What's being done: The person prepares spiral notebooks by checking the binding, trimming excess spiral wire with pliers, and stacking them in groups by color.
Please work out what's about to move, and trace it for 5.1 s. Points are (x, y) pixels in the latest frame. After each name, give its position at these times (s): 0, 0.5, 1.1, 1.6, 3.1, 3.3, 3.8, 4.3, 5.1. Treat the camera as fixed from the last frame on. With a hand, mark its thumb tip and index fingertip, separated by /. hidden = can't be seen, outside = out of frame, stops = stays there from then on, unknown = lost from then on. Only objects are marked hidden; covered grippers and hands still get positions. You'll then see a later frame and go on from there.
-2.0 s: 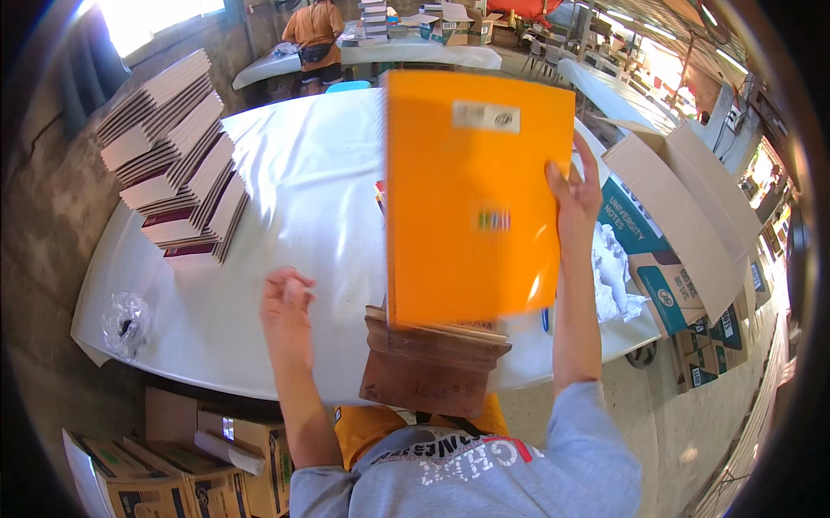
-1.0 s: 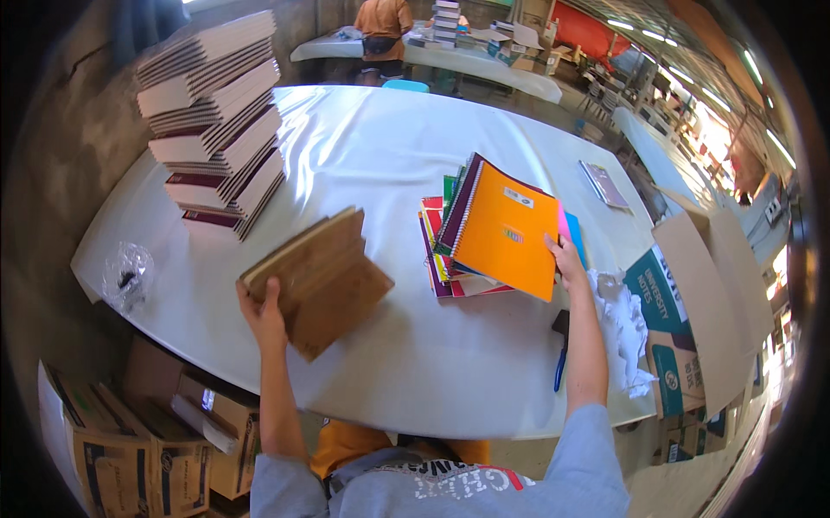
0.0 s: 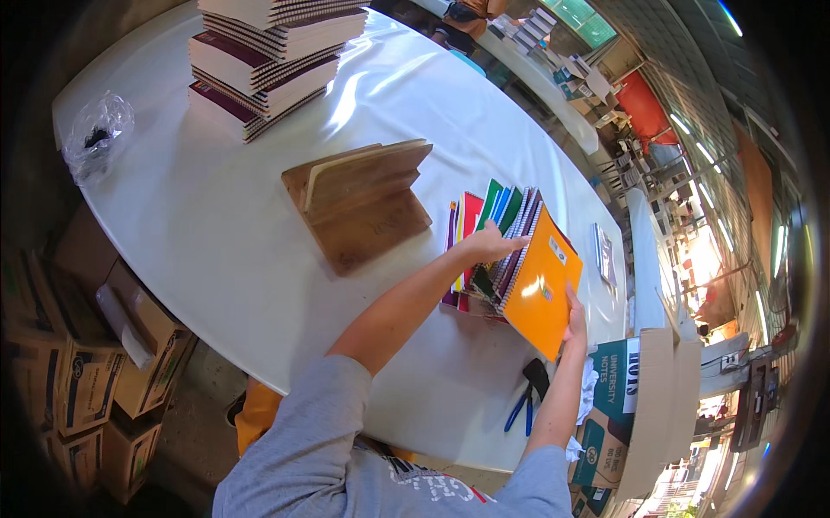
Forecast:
stack of spiral notebooks with orange top cover: (539, 278) (540, 281) (541, 289) (537, 292) (500, 332) (517, 349) (464, 354) (464, 366) (505, 362)
left hand: (528, 234)/(481, 225) (509, 213)/(484, 230) (531, 246)/(493, 230) (520, 237)/(493, 237) (522, 288)/(496, 263) (528, 304)/(518, 256) (482, 306)/(487, 309) (433, 328)/(443, 340) (440, 360)/(452, 305)
right hand: (570, 284)/(555, 279) (570, 286)/(555, 280) (574, 294)/(558, 286) (572, 293)/(558, 283) (549, 337)/(548, 324) (568, 358)/(580, 346) (578, 448)/(650, 363) (494, 436)/(600, 347) (515, 406)/(553, 377)

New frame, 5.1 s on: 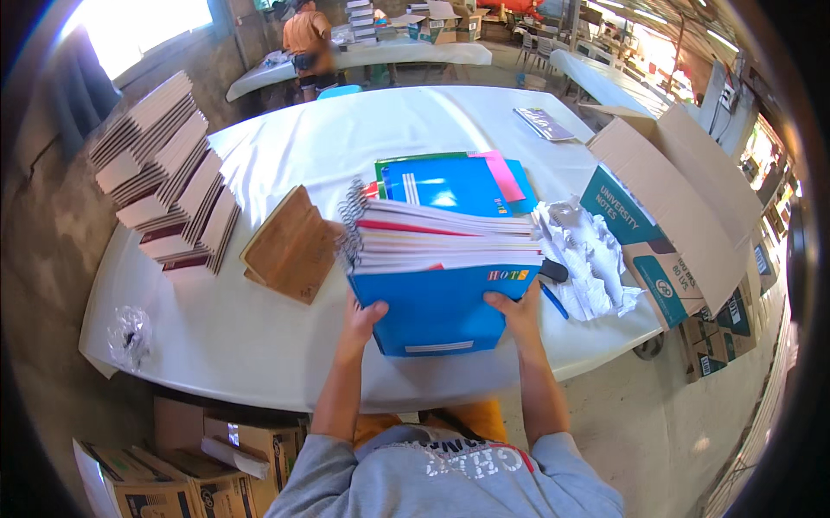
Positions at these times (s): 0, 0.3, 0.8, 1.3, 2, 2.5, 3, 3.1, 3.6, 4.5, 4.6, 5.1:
stack of spiral notebooks with orange top cover: (444, 275) (436, 296) (437, 294) (433, 310) (460, 307) (451, 310) (466, 236) (456, 220) (364, 232) (326, 332) (332, 335) (335, 344)
wooden stand: (292, 245) (292, 245) (292, 245) (292, 245) (302, 237) (301, 214) stops
red paper strip: hidden hidden hidden hidden hidden hidden hidden (402, 346) (402, 346) (437, 291) (428, 292) (509, 248)
left hand: (376, 307)/(377, 267) (379, 330)/(364, 287) (386, 350)/(359, 289) (381, 397)/(384, 342) (294, 252)/(264, 248) (385, 374)/(349, 298) (388, 361)/(249, 253) (369, 387)/(224, 308) (296, 324)/(283, 302) (325, 386)/(280, 368) (340, 400)/(293, 383) (355, 413)/(315, 396)
right hand: (489, 303)/(513, 254) (484, 319)/(514, 271) (488, 343)/(513, 284) (489, 339)/(505, 290) (501, 346)/(506, 307) (494, 353)/(509, 294) (517, 289)/(499, 255) (514, 272)/(494, 237) (423, 290)/(422, 255) (451, 309)/(463, 293) (445, 316)/(456, 299) (531, 271)/(535, 267)

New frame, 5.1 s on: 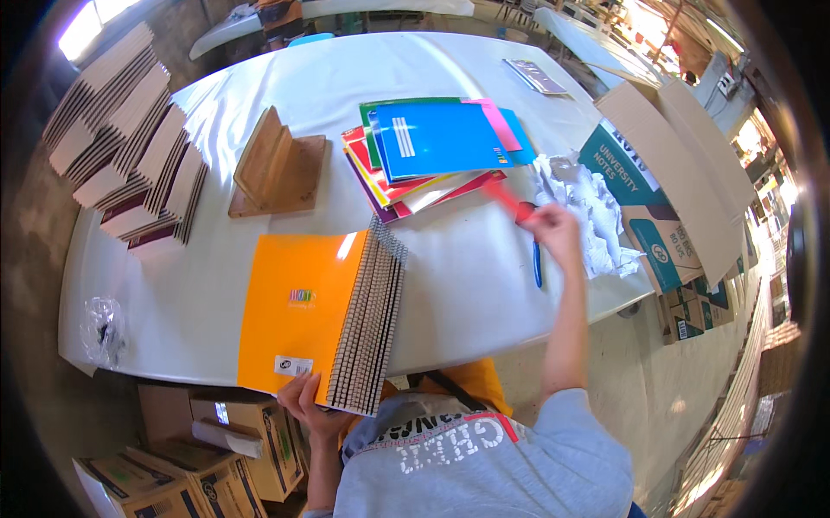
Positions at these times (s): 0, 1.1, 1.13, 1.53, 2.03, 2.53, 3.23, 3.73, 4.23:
blue-handled pliers: (537, 263) (516, 279) (517, 275) (439, 269) (426, 261) (424, 262) (421, 257) (419, 259) (422, 249)
red paper strip: (507, 199) (573, 195) stops
left hand: (354, 389)/(310, 378) (343, 395)/(293, 378) (344, 396)/(293, 378) (272, 395)/(259, 377) (322, 392)/(275, 378) (330, 400)/(275, 379) stops
right hand: (529, 224)/(533, 220) (514, 294)/(523, 266) (514, 293)/(522, 265) (451, 283)/(439, 255) (439, 276)/(429, 251) (435, 278)/(428, 258) (432, 273)/(424, 249) (430, 275)/(423, 256) (432, 264)/(426, 244)

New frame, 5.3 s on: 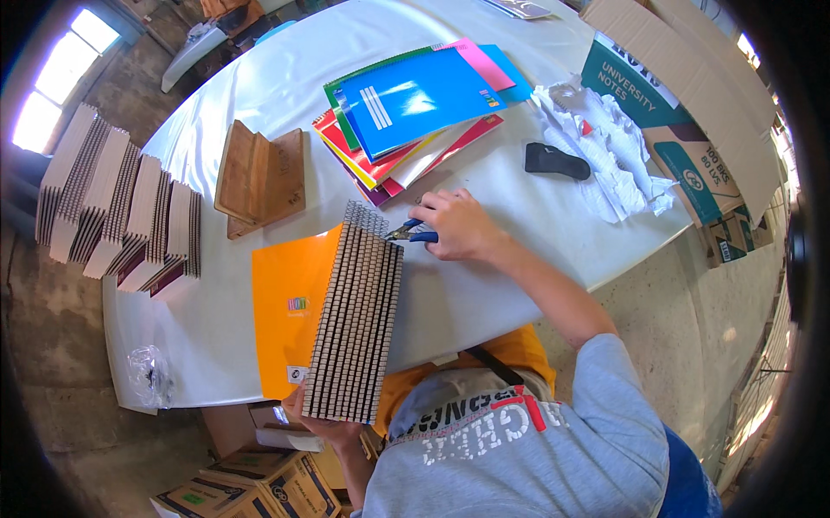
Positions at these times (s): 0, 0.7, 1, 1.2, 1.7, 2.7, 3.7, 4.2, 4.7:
blue-handled pliers: (411, 233) (408, 227) (405, 233) (406, 236) (399, 229) (394, 228) (391, 216) (388, 223) (378, 220)
left hand: (365, 401)/(303, 386) (353, 397)/(303, 383) (355, 399)/(301, 381) (351, 399)/(301, 383) (357, 399)/(304, 383) (352, 397)/(299, 380) (363, 396)/(306, 383) (349, 392)/(304, 378) (346, 392)/(304, 379)
right hand: (431, 240)/(418, 219) (427, 235)/(415, 212) (424, 240)/(415, 223) (430, 242)/(422, 225) (417, 234)/(408, 217) (411, 234)/(409, 221) (406, 228)/(397, 203) (405, 232)/(399, 214) (397, 231)/(389, 210)

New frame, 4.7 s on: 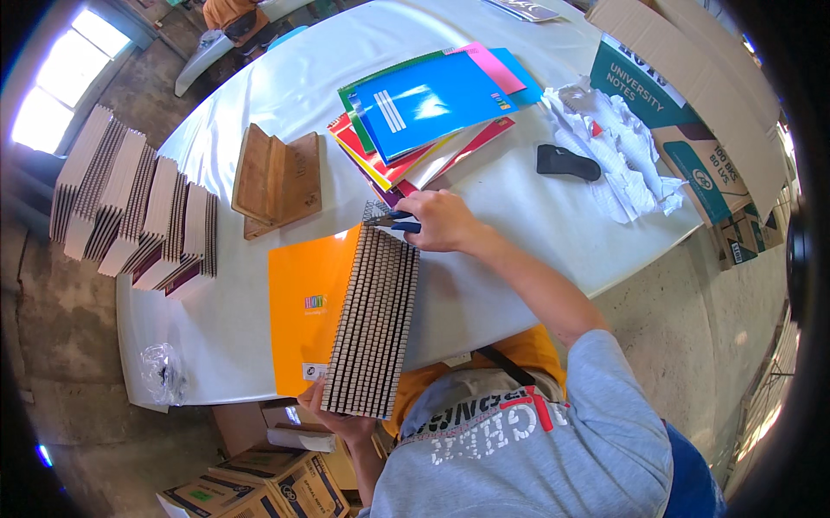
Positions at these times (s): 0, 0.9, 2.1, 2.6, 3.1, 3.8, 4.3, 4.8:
stack of spiral notebooks with orange top cover: (346, 315) (332, 333) (323, 333) (320, 335) (321, 335) (322, 355) (326, 351) (324, 342)
blue-handled pliers: (393, 221) (529, 202) stops
black spiral wire clippings: (439, 195) (439, 195) (456, 175) (484, 155) (444, 178) (146, 358) hidden hidden
left hand: (359, 390)/(318, 376) (321, 398)/(299, 393) (369, 401)/(339, 387) (372, 402)/(342, 386) (370, 399)/(341, 385) (373, 391)/(347, 374) (372, 374)/(357, 363) (380, 392)/(350, 375)
right hand: (411, 232)/(403, 212) (421, 258)/(417, 198) (441, 186)/(457, 178) (474, 166)/(489, 156) (431, 190)/(445, 178) (157, 365)/(156, 352) (166, 378)/(153, 369) (172, 345)/(157, 332)

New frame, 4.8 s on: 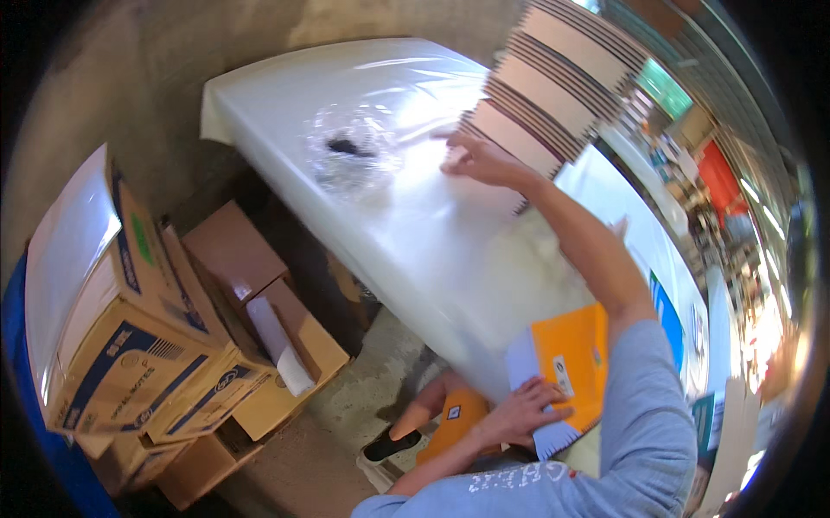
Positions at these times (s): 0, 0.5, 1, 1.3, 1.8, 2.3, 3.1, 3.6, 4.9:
stack of spiral notebooks with orange top cover: (564, 373) (558, 375) (619, 378) (629, 371) (613, 369) (566, 377) (575, 387) (579, 389) (583, 389)
blue-handled pliers: (649, 419) (649, 419) (649, 419) (649, 419) (649, 419) (649, 419) (684, 426) (691, 415) (695, 419)
left hand: (534, 437)/(568, 412) (512, 412)/(531, 408) (557, 373)/(552, 335) (592, 340)/(588, 298) (584, 320)/(571, 290) (580, 314)/(573, 297) (578, 318)/(572, 301) (581, 317)/(578, 302) (588, 318)/(585, 300)
right hand: (444, 171)/(436, 139) (616, 385)/(609, 367) (642, 435)/(667, 378) (635, 431)/(660, 393) (621, 426)/(647, 405) (633, 446)/(663, 427) (677, 426)/(688, 415) (692, 411)/(698, 396) (697, 424)/(699, 405)

